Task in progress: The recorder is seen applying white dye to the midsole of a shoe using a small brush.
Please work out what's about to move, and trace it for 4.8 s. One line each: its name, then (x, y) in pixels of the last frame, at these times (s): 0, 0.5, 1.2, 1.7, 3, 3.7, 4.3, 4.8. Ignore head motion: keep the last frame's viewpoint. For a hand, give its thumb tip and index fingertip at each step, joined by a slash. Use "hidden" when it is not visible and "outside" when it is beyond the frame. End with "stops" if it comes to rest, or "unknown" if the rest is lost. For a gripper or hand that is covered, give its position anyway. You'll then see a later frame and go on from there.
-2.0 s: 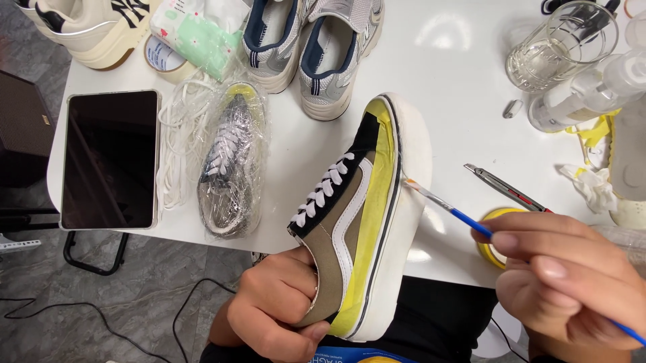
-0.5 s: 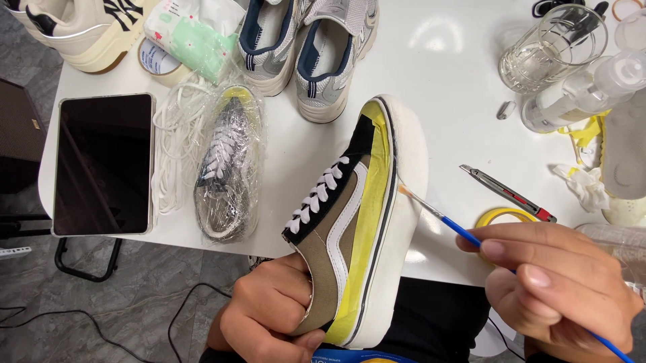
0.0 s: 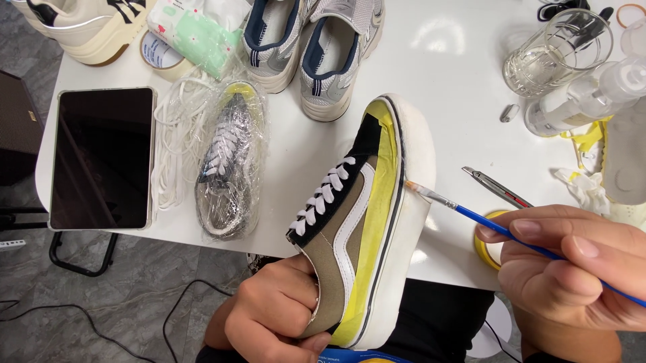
olive and black sneaker with yellow masking tape: (363, 220) (361, 219) (360, 220) (357, 217) (300, 202) (275, 201) (295, 194) (316, 202)
small blue paintbrush: (525, 243) (518, 265) (521, 293) (529, 285) (543, 254) (398, 150) (498, 175) (451, 317)
left hand: (331, 330)/(307, 347) (333, 332)/(310, 353) (330, 330)/(306, 350) (331, 330)/(306, 348) (282, 310)/(252, 338) (259, 311)/(229, 347) (275, 300)/(254, 325) (297, 311)/(275, 339)
right hand: (584, 289)/(576, 229) (544, 299)/(558, 266) (511, 280)/(559, 287) (531, 282)/(562, 284) (518, 236)/(517, 248) (383, 148)/(383, 143) (531, 156)/(509, 159) (457, 325)/(466, 315)

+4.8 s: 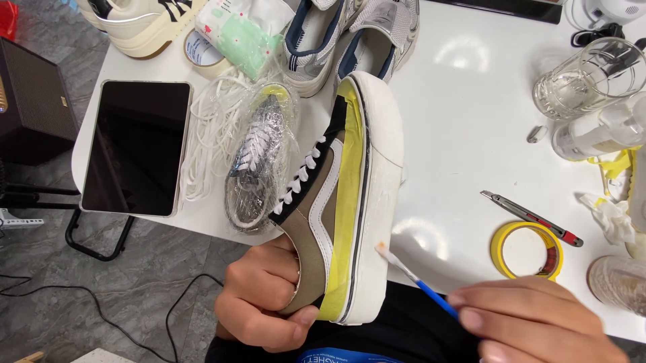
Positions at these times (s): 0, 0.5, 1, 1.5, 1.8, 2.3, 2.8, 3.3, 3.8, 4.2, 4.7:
olive and black sneaker with yellow masking tape: (343, 202) (357, 213) (355, 219) (356, 224) (358, 228) (357, 220) (354, 211) (354, 210) (352, 204) stops
small blue paintbrush: (469, 325) (485, 342) (491, 351) (493, 353) (506, 307) (475, 351) (458, 358) outside outside outside (464, 359)
left hand: (317, 305)/(296, 329) (323, 321)/(299, 342) (322, 326)/(296, 345) (322, 331)/(296, 349) (323, 334)/(297, 350) (328, 323)/(301, 346) (327, 313)/(301, 339) (326, 311)/(299, 338) (324, 307)/(303, 328) (324, 299)/(305, 322) (326, 295)/(311, 318)
right hand: (474, 334)/(484, 324) (497, 356)/(499, 334) outside/(503, 347) (513, 357)/(516, 342) (527, 328)/(538, 309) outside/(505, 347) outside/(486, 351) outside/(483, 359) outside outside outside/(481, 362)

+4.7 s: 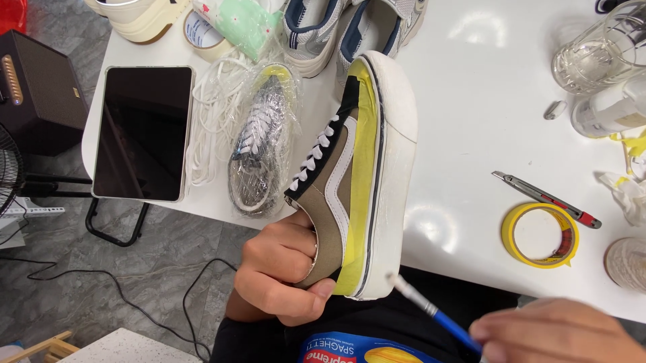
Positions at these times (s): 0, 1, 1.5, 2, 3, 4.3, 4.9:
olive and black sneaker with yellow masking tape: (356, 179) (352, 177) (367, 185) (375, 193) (379, 203) (383, 205) (384, 213)
small blue paintbrush: (470, 343) (489, 338) (469, 348) (487, 339) (527, 324) (539, 292) (525, 309)
left hand: (328, 276)/(311, 299) (331, 271)/(313, 291) (348, 292)/(323, 321) (347, 305)/(325, 331) (348, 315)/(324, 338) (351, 295)/(324, 311) (355, 313)/(317, 323)
right hand: (497, 362)/(487, 346) (493, 345)/(494, 335) (505, 354)/(504, 336) (506, 343)/(510, 336) (615, 316)/(574, 288) (527, 309)/(573, 320) (539, 308)/(558, 309)

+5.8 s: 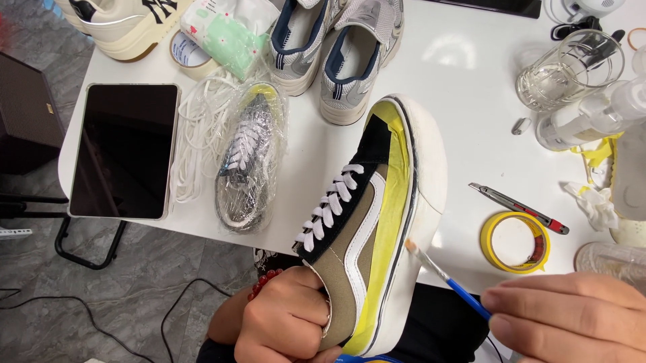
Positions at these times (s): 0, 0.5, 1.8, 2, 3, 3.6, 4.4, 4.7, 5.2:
olive and black sneaker with yellow masking tape: (374, 224) (373, 225) (374, 219) (375, 215) (372, 211) (375, 209) (376, 215) (376, 216) (379, 219)
small blue paintbrush: (500, 327) (494, 331) (460, 354) (450, 361) (506, 311) (499, 295) (506, 282) (508, 282) (518, 277)
left hand: (346, 337)/(279, 341) (347, 339)/(281, 343) (350, 335)/(329, 351) (350, 333)/(329, 352) (347, 328)/(326, 350) (349, 326)/(326, 348) (353, 331)/(330, 351) (353, 335)/(327, 351) (356, 337)/(290, 341)
right hand: (509, 334)/(510, 309) (506, 344)/(504, 326) (487, 359)/(483, 352) (510, 360)/(501, 353) (566, 314)/(538, 296) (546, 300)/(525, 276) (571, 305)/(547, 273) (580, 309)/(550, 276) (594, 298)/(565, 266)

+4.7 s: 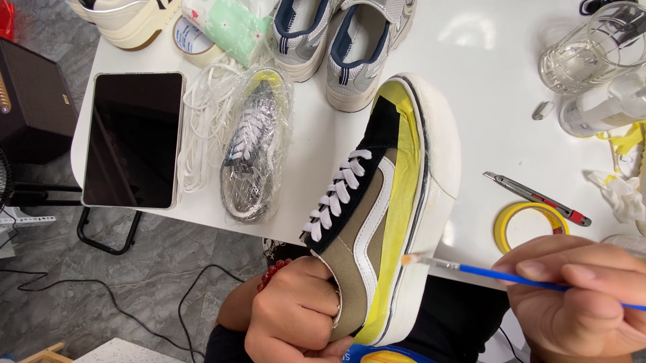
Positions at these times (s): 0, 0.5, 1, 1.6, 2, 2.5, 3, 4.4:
olive and black sneaker with yellow masking tape: (384, 209) (387, 212) (391, 216) (391, 217) (393, 219) (394, 223) (396, 224) (399, 222)
small blue paintbrush: (525, 281) (535, 276) (538, 309) (550, 258) (554, 259) (569, 244) (571, 257) (575, 268)
left hand: (357, 331)/(330, 346) (361, 333)/(293, 335) (366, 305)/(309, 303) (370, 339)/(323, 330) (365, 349)/(319, 339) (367, 350)/(322, 339) (368, 352)/(323, 339) (372, 352)/(337, 338)
right hand: (605, 314)/(572, 276) (622, 302)/(590, 265) (643, 321)/(605, 282) (628, 290)/(589, 260) outside/(605, 258) outside/(611, 245) outside/(625, 245) outside

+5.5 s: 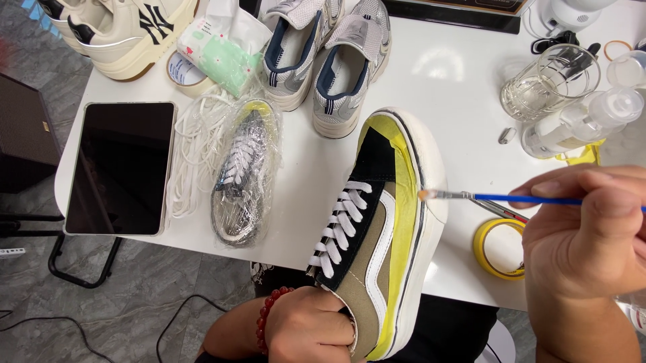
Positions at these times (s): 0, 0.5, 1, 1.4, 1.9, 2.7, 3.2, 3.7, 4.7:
olive and black sneaker with yellow masking tape: (383, 234) (385, 234) (384, 235) (382, 234) (380, 236) (380, 237) (378, 236) (373, 235) (352, 237)
small blue paintbrush: (540, 200) (541, 203) (543, 205) (543, 207) (542, 276) (526, 296) (525, 307) (506, 337) (480, 316)
left hand: outside/(329, 347) outside/(329, 348) outside/(327, 347) (359, 362)/(325, 346) outside/(317, 344) outside/(315, 345) outside/(314, 344) (347, 360)/(310, 345) (310, 333)/(285, 351)

